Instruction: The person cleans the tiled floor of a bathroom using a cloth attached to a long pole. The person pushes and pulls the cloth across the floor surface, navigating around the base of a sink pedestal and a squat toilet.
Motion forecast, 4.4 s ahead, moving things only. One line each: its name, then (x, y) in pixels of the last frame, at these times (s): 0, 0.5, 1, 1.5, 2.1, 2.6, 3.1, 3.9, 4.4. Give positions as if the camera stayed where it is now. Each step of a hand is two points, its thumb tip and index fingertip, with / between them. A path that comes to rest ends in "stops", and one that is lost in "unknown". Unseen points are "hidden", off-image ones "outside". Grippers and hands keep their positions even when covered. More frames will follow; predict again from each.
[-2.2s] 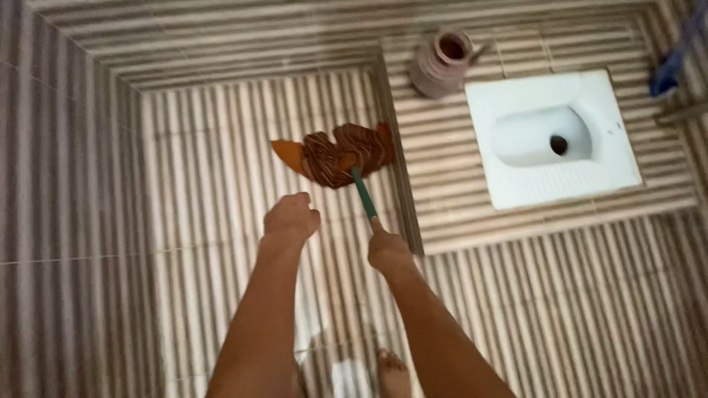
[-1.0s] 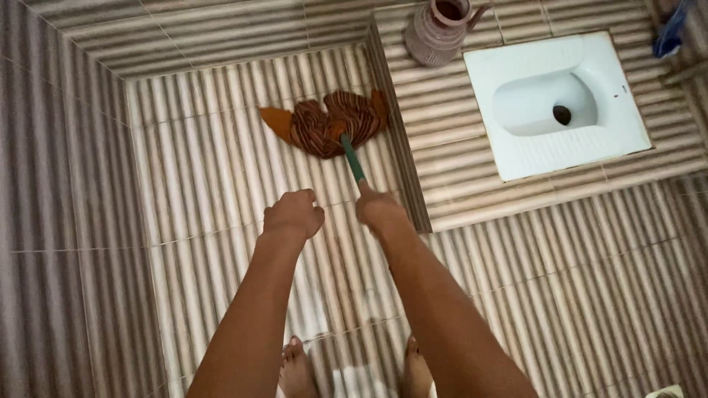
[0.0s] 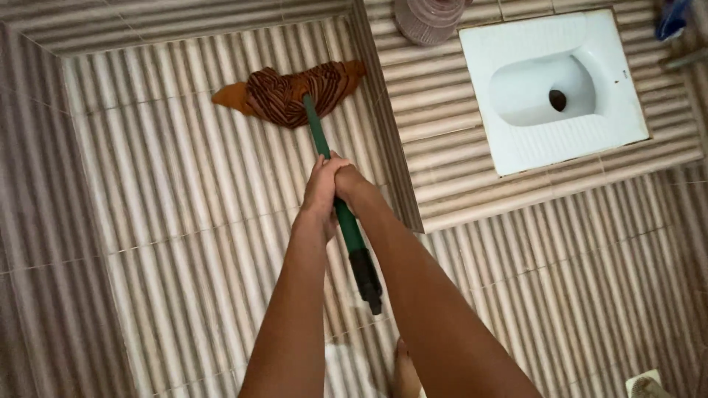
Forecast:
green-handled mop with brown striped cloth: (312, 113) (299, 155) (280, 186) (263, 116) (250, 196) (233, 206) (216, 146) (172, 182) (152, 194)
left hand: (347, 157)/(319, 157) (321, 217)/(302, 209) (295, 257)/(280, 246) (287, 160)/(281, 155) (269, 265)/(263, 250) (254, 281)/(250, 269) (228, 209)/(222, 201) (174, 246)/(181, 236) (131, 272)/(151, 261)
right hand: (322, 163)/(329, 150) (304, 217)/(316, 199) (289, 252)/(301, 231) (257, 170)/(264, 164) (278, 254)/(291, 238) (256, 274)/(270, 251) (243, 211)/(255, 191) (199, 241)/(209, 225) (180, 270)/(200, 258)

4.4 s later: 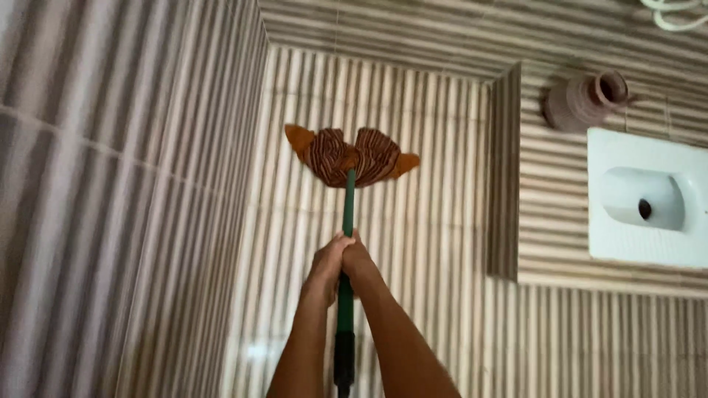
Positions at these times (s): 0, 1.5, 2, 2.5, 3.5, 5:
green-handled mop with brown striped cloth: (351, 186) (306, 205) (301, 137) (293, 196) (305, 183) (359, 194)
left hand: (351, 239)/(340, 235) (306, 261)/(303, 255) (312, 172)/(318, 185) (298, 249)/(301, 244) (308, 239)/(300, 230) (364, 239)/(364, 261)
right hand: (336, 249)/(343, 244) (294, 265)/(309, 256) (299, 200)/(308, 208) (289, 252)/(299, 238) (295, 241)/(307, 229) (345, 251)/(346, 261)

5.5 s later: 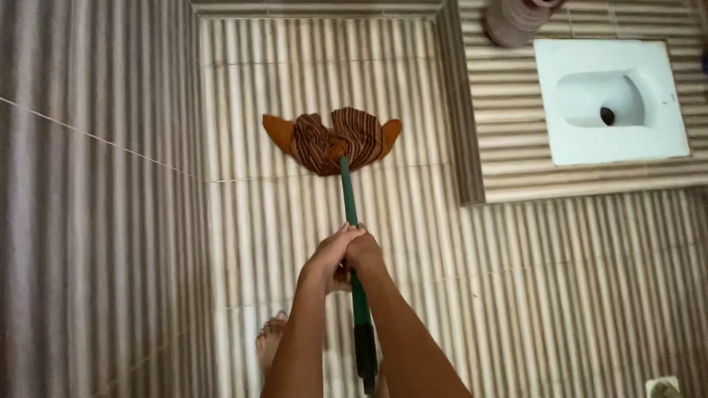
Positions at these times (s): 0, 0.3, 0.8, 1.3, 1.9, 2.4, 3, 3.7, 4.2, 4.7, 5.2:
green-handled mop with brown striped cloth: (345, 174) (378, 208) (384, 156) (383, 120) (431, 192) (444, 202) (446, 136) (462, 184) (478, 252) (453, 213) (448, 219)
left hand: (362, 227)/(342, 223) (410, 263)/(382, 257) (407, 206)/(390, 209) (405, 157)/(393, 175) (468, 247)/(434, 241) (471, 255)/(450, 269) (471, 178)/(442, 184) (496, 250)/(458, 238) (522, 333)/(478, 314) (481, 285)/(451, 271) (481, 289)/(448, 273)
right hand: (341, 237)/(349, 229) (382, 259)/(390, 249) (385, 220)/(383, 220) (378, 181)/(385, 175) (418, 252)/(422, 240) (441, 259)/(444, 251) (436, 187)/(440, 184) (452, 251)/(459, 235) (480, 327)/(478, 307) (450, 282)/(453, 266) (437, 280)/(446, 261)

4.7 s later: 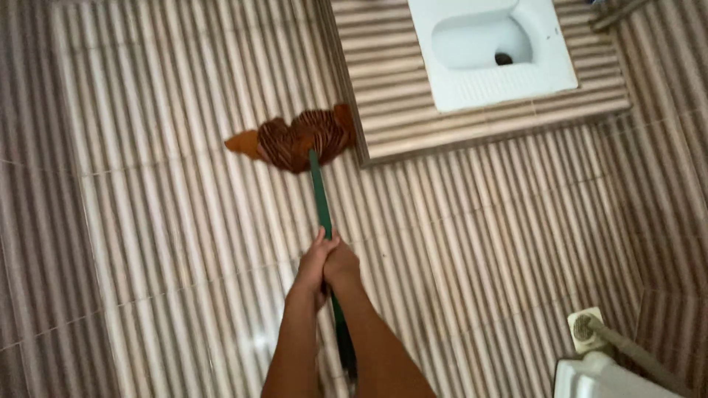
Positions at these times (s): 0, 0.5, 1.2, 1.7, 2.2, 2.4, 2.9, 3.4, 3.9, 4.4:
green-handled mop with brown striped cloth: (315, 168) (310, 175) (342, 287) (319, 221) (309, 235) (315, 272) (308, 267) (283, 182) (275, 231) (269, 291)
left hand: (335, 237)/(320, 231) (328, 240)/(313, 232) (374, 364)/(355, 344) (336, 294)/(320, 277) (324, 316)/(309, 296) (337, 353)/(323, 332) (344, 336)/(328, 317) (307, 239)/(295, 233) (290, 309)/(278, 292) (283, 371)/(276, 351)
right hand: (326, 242)/(336, 228) (317, 244)/(331, 223) (360, 370)/(367, 342) (322, 291)/(336, 271) (323, 301)/(332, 285) (334, 335)/(341, 312) (335, 324)/(342, 301) (307, 246)/(310, 236) (282, 300)/(300, 274) (277, 357)/(295, 326)

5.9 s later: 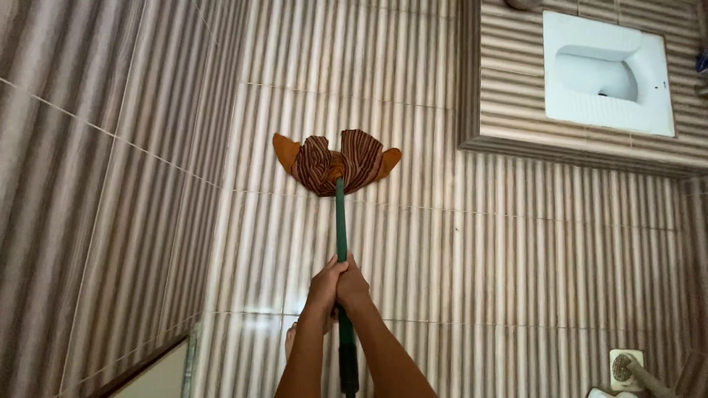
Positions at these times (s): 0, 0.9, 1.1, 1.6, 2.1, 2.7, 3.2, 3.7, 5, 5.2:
green-handled mop with brown striped cloth: (340, 196) (330, 127) (324, 137) (295, 213) (280, 169) (265, 144) (276, 226) (308, 225) (384, 285) (391, 282)
left hand: (347, 262)/(335, 254) (329, 170)/(322, 171) (316, 193)/(311, 191) (291, 283)/(295, 277) (281, 223)/(287, 222) (250, 198)/(251, 197) (272, 298)/(273, 287) (318, 296)/(309, 284) (391, 371)/(378, 349) (397, 366)/(382, 345)
right hand: (337, 264)/(344, 250) (319, 181)/(324, 175) (312, 201)/(326, 191) (295, 281)/(309, 264) (279, 231)/(293, 220) (253, 210)/(265, 201) (258, 299)/(275, 285) (301, 293)/(304, 286) (371, 368)/(369, 363) (379, 361)/(377, 358)

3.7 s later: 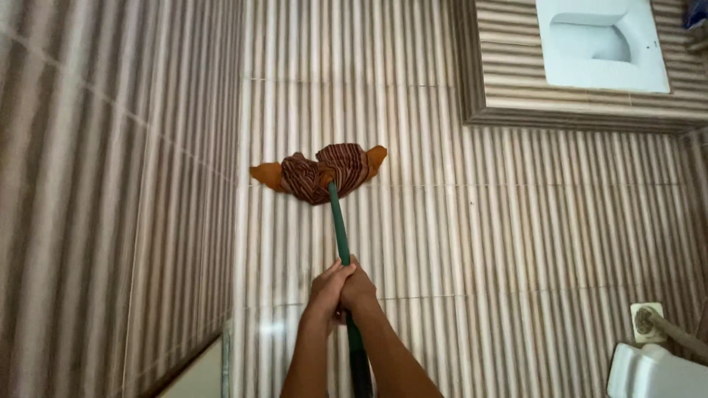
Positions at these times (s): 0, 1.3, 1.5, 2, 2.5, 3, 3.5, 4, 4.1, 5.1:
green-handled mop with brown striped cloth: (334, 198) (414, 249) (420, 246) (436, 175) (439, 187) (461, 254) (484, 200) (509, 208) (510, 218) (502, 348)
left hand: (355, 263)/(341, 255) (432, 328)/(413, 313) (437, 323)/(417, 308) (438, 230)/(421, 222) (442, 245)/(423, 236) (468, 332)/(447, 315) (483, 262)/(464, 251) (518, 265)/(492, 254) (523, 273)/(496, 261) outside
right hand: (335, 264)/(336, 259) (412, 329)/(408, 325) (417, 322)/(414, 320) (417, 230)/(413, 227) (423, 246)/(416, 247) (440, 326)/(441, 316) (461, 260)/(459, 265) (483, 268)/(485, 263) (490, 280)/(491, 274) outside

